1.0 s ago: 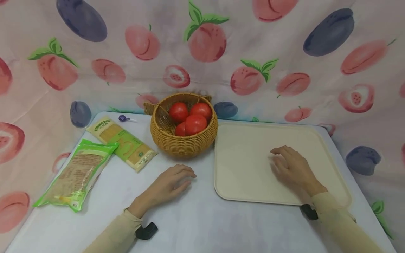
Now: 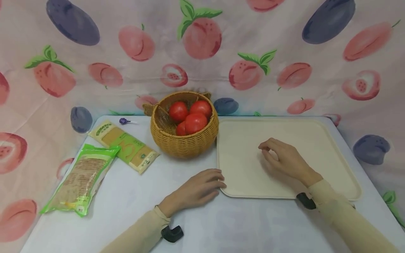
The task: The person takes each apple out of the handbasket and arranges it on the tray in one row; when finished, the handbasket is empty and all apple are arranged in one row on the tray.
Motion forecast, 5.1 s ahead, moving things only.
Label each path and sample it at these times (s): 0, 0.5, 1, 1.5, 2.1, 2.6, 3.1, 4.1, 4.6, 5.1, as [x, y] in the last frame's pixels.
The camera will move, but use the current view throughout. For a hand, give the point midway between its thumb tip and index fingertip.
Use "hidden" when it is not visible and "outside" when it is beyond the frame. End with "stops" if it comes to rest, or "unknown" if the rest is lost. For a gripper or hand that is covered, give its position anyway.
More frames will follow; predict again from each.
right hand: [262, 151] [255, 145] [242, 136] [223, 126] [195, 120] [186, 125] [186, 126] [190, 120] stops

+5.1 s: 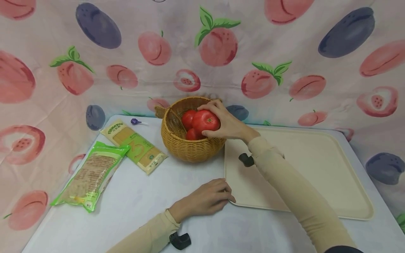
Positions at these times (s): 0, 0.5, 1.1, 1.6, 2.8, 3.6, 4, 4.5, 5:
red tomato-like apple: [206, 122] [208, 121] [211, 118] [215, 117] [227, 116] [241, 123] [246, 129] [252, 136] [251, 142]
right hand: [201, 122] [206, 118] [213, 115] [218, 113] [231, 113] [245, 120] [249, 127] [256, 134] [255, 140]

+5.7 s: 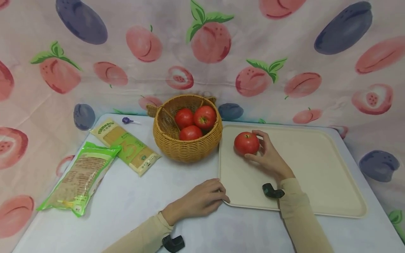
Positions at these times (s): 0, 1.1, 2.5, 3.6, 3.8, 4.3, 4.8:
right hand: [250, 144] [249, 145] [245, 128] [227, 122] [224, 121] [215, 117] [202, 117]

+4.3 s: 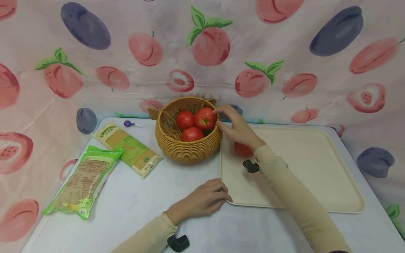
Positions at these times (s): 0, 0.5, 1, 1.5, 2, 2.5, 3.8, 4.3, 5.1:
red tomato-like apple: [206, 119] [205, 120] [203, 121] [204, 127] [203, 127] [203, 126] [205, 113] [211, 113] [221, 114]
right hand: [216, 118] [203, 118] [199, 123] [202, 124] [200, 127] [200, 128] [204, 110] [211, 109] [223, 108]

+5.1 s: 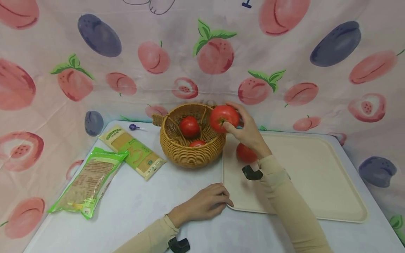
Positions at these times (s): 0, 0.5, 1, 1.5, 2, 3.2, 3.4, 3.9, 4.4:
red tomato-like apple: [224, 119] [230, 121] [236, 125] [241, 129] [244, 138] [259, 141] [260, 141] [265, 141] [269, 141]
right hand: [226, 114] [233, 116] [239, 119] [244, 124] [248, 132] [262, 135] [264, 135] [269, 133] [274, 134]

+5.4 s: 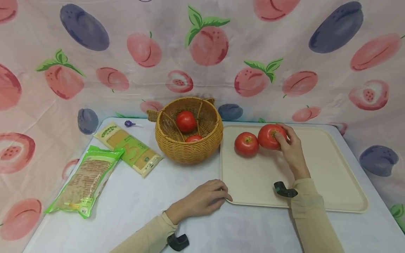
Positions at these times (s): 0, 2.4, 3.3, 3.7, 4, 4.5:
red tomato-like apple: [272, 137] [268, 144] stops
right hand: [277, 129] [274, 136] [284, 129] [278, 127] [272, 126] [259, 122]

